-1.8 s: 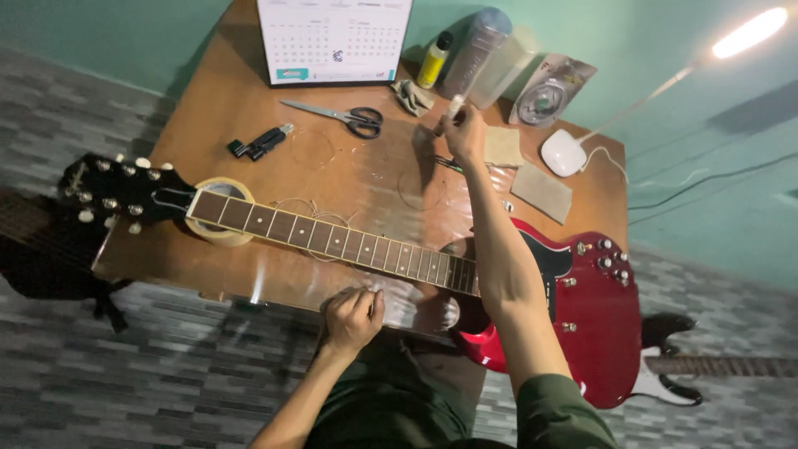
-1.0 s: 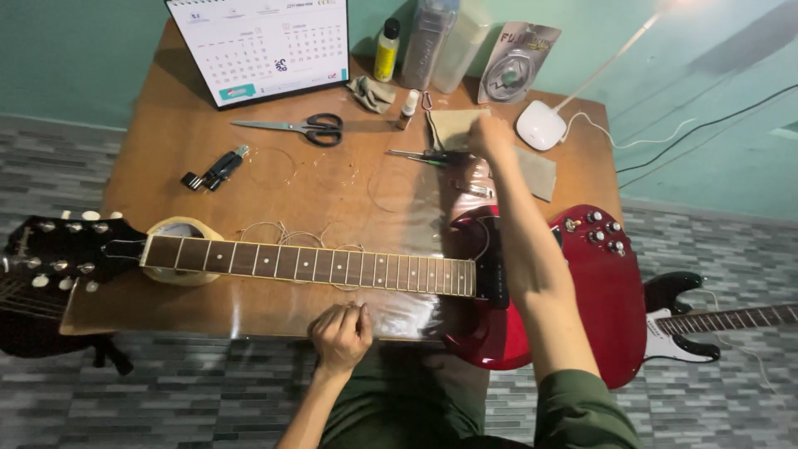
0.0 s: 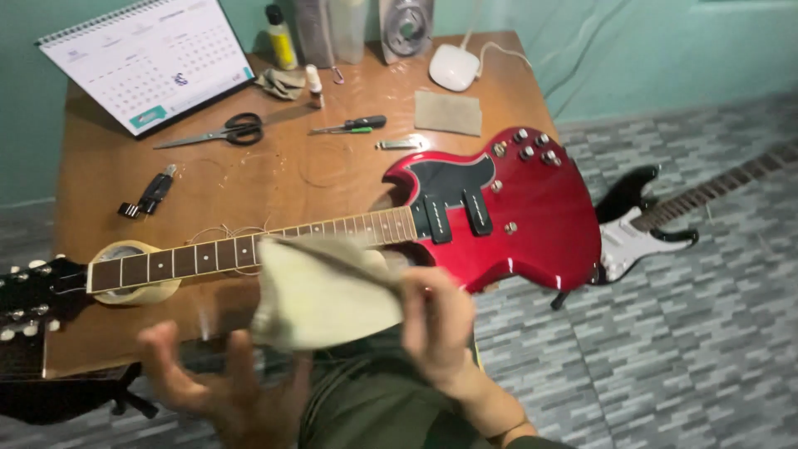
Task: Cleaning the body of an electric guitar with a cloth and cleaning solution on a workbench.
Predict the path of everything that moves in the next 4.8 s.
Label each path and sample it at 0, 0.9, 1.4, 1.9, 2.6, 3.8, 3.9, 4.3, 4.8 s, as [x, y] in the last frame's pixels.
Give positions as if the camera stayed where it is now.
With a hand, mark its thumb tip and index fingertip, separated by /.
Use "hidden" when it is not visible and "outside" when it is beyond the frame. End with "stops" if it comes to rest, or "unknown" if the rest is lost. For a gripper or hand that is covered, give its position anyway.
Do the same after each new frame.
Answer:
large beige cloth: [324, 293] outside [306, 415] [245, 342] [252, 312] [262, 320] [279, 305] [309, 310] [334, 323]
right hand: [413, 285]/[406, 281] [317, 413]/[333, 404] [240, 400]/[204, 319] [269, 346]/[225, 323] [304, 353]/[278, 306] [312, 409]/[286, 346] [323, 398]/[285, 336] [317, 353]/[299, 318] [327, 347]/[314, 309]

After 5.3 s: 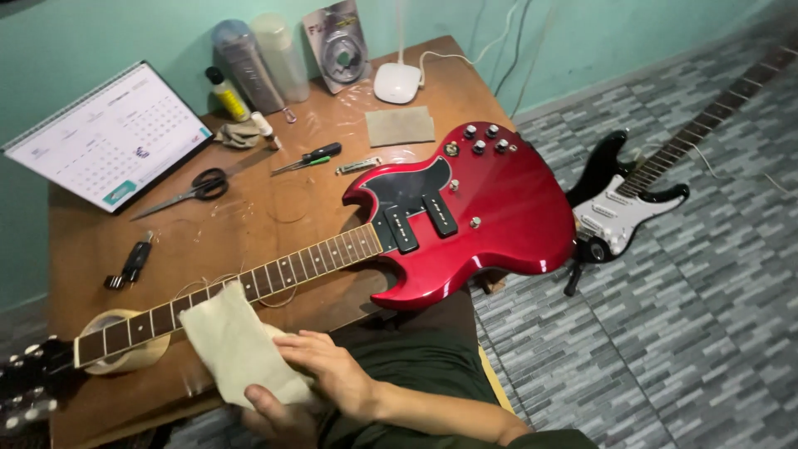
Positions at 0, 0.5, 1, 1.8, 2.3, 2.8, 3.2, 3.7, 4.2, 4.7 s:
large beige cloth: [243, 352] [222, 355] [339, 333] [341, 286] [344, 340] [327, 308] [328, 311] [358, 345] [351, 282] [343, 110]
left hand: [286, 314]/[259, 374] [248, 353]/[277, 361] [294, 334]/[299, 299] [312, 357]/[302, 324] [218, 379]/[245, 286] [316, 359]/[306, 326] [345, 337]/[335, 312] [334, 355]/[335, 348] [280, 327]/[279, 319] [294, 339]/[298, 336]
right hand: [298, 380]/[273, 361] [282, 436]/[268, 428] [363, 315]/[358, 294] [411, 292]/[410, 283] [388, 305]/[387, 272] [341, 341]/[332, 334] [333, 328]/[326, 326] [357, 359]/[363, 323] [378, 253]/[380, 249] [371, 109]/[379, 108]

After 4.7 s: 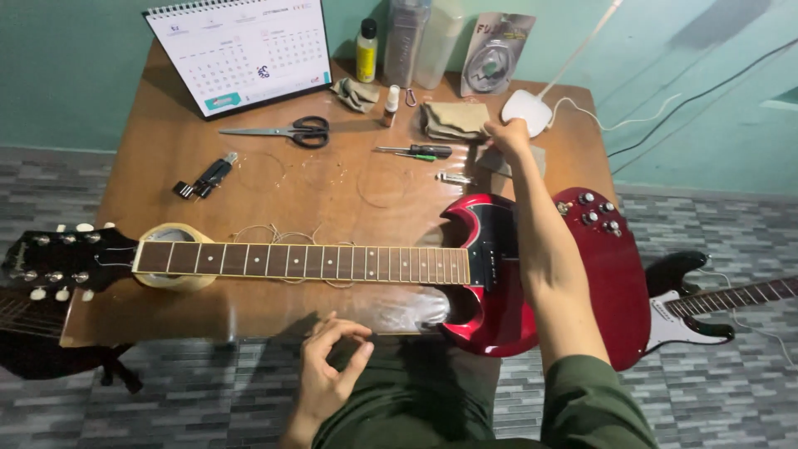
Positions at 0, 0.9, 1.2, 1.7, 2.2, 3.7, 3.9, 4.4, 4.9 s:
small spray bottle: [391, 107] [458, 141] [477, 127] [433, 417] [424, 399] [360, 326] [357, 337] [376, 318] [388, 322]
small crumpled rag: [355, 95] [355, 95] [355, 95] [355, 95] [355, 95] [355, 95] [355, 95] [428, 135] [572, 250]
left hand: [368, 344]/[369, 341] [340, 345]/[341, 354] [357, 352]/[360, 359] [416, 394]/[436, 387] [400, 383]/[414, 379] [370, 320]/[367, 327] [376, 337]/[373, 340] [384, 316]/[387, 305] [398, 316]/[392, 300]
right hand: [489, 124]/[497, 126] [464, 140]/[466, 142] [471, 131]/[485, 126] [423, 396]/[395, 400] [417, 405]/[396, 395] [431, 215]/[431, 228] [382, 125]/[371, 122] [439, 144]/[436, 143] [563, 271]/[559, 263]

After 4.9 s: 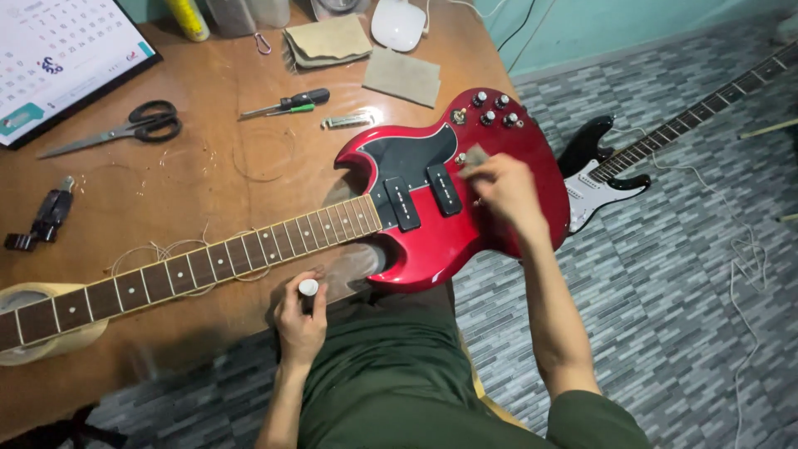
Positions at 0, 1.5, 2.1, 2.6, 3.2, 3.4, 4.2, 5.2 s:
small spray bottle: [308, 297] [307, 298] [306, 298] [306, 300] [308, 300] [305, 299] [318, 329] [345, 343]
small crumpled rag: [475, 160] [396, 183] [421, 231] [406, 276] [441, 253] [347, 367] [293, 194] [293, 194]
left hand: [324, 285]/[311, 272] [321, 284]/[310, 277] [322, 283]/[310, 275] [321, 285]/[310, 276] [323, 283]/[313, 276] [318, 286]/[310, 278] [315, 334]/[320, 310] [335, 343]/[348, 332]
right hand: [474, 183]/[468, 176] [410, 180]/[411, 173] [413, 258]/[411, 263] [424, 284]/[414, 280] [453, 273]/[446, 266] [367, 361]/[354, 360] [323, 356]/[314, 325] [345, 352]/[324, 332]

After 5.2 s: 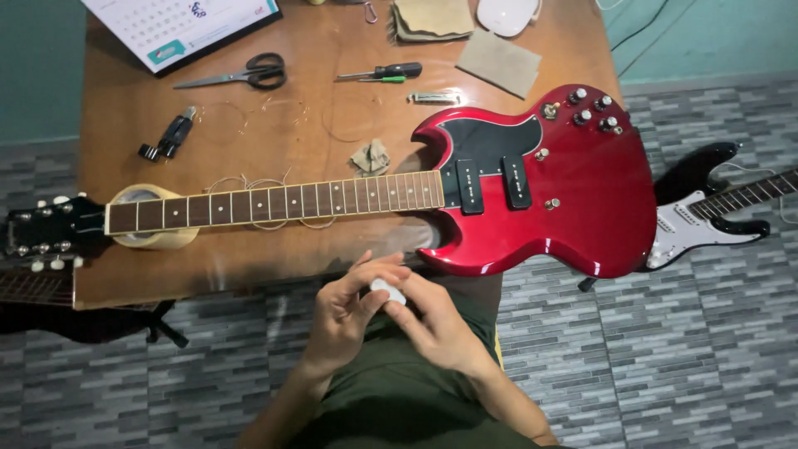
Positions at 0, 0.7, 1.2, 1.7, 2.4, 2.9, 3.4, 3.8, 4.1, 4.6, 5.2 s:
small spray bottle: [390, 296] [428, 314] [438, 265] [623, 201] [690, 203] [625, 251] [531, 258] [539, 226] [532, 156] [782, 149] [660, 199]
left hand: [382, 291]/[395, 287] [316, 266]/[333, 266] [427, 311]/[414, 314] [388, 301]/[394, 302] [386, 298]/[398, 294] [393, 301]/[403, 306] [384, 301]/[393, 304] [386, 302]/[394, 305] [376, 304]/[390, 300] [378, 303]/[392, 295] [403, 306]/[404, 292]
right hand: [389, 304]/[373, 283] [438, 298]/[411, 283] [444, 269]/[450, 237] [623, 197]/[626, 177] [687, 197]/[691, 182] [618, 248]/[623, 231] [520, 256]/[522, 238] [532, 226]/[535, 202] [525, 160]/[522, 137] [783, 144]/outside [657, 195]/[665, 176]

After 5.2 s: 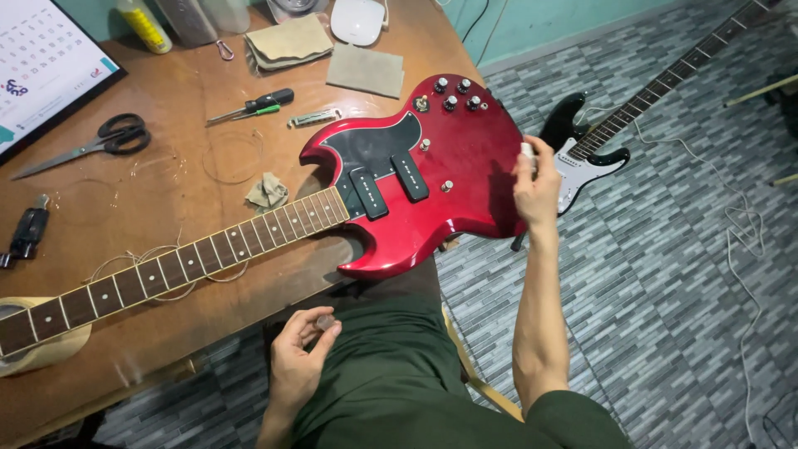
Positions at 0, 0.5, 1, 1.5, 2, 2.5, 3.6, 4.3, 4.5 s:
small spray bottle: [529, 157] [536, 155] [482, 185] [316, 324] [311, 347] [302, 71] [298, 76] stops
grey polishing cloth: [365, 70] [365, 70] [365, 70] [365, 70] [365, 70] [365, 70] [373, 53] [388, 313] [364, 309]
clear bottle cap: [324, 322] [324, 323] [303, 308] [299, 319] [294, 344] [293, 53] stops
left hand: [337, 328]/[334, 313] [337, 328]/[334, 313] [314, 311]/[306, 296] [298, 316]/[286, 302] [311, 345]/[290, 318] [274, 316]/[272, 303] [265, 186]/[267, 185] [382, 314]/[375, 305] [378, 301]/[366, 308]
right hand: [522, 155]/[523, 137] [530, 152]/[532, 139] [476, 190]/[472, 170] [308, 333]/[291, 296] [301, 355]/[279, 336] [297, 81]/[309, 19] [378, 58]/[374, 53] [394, 291]/[386, 283] [363, 351]/[369, 294]

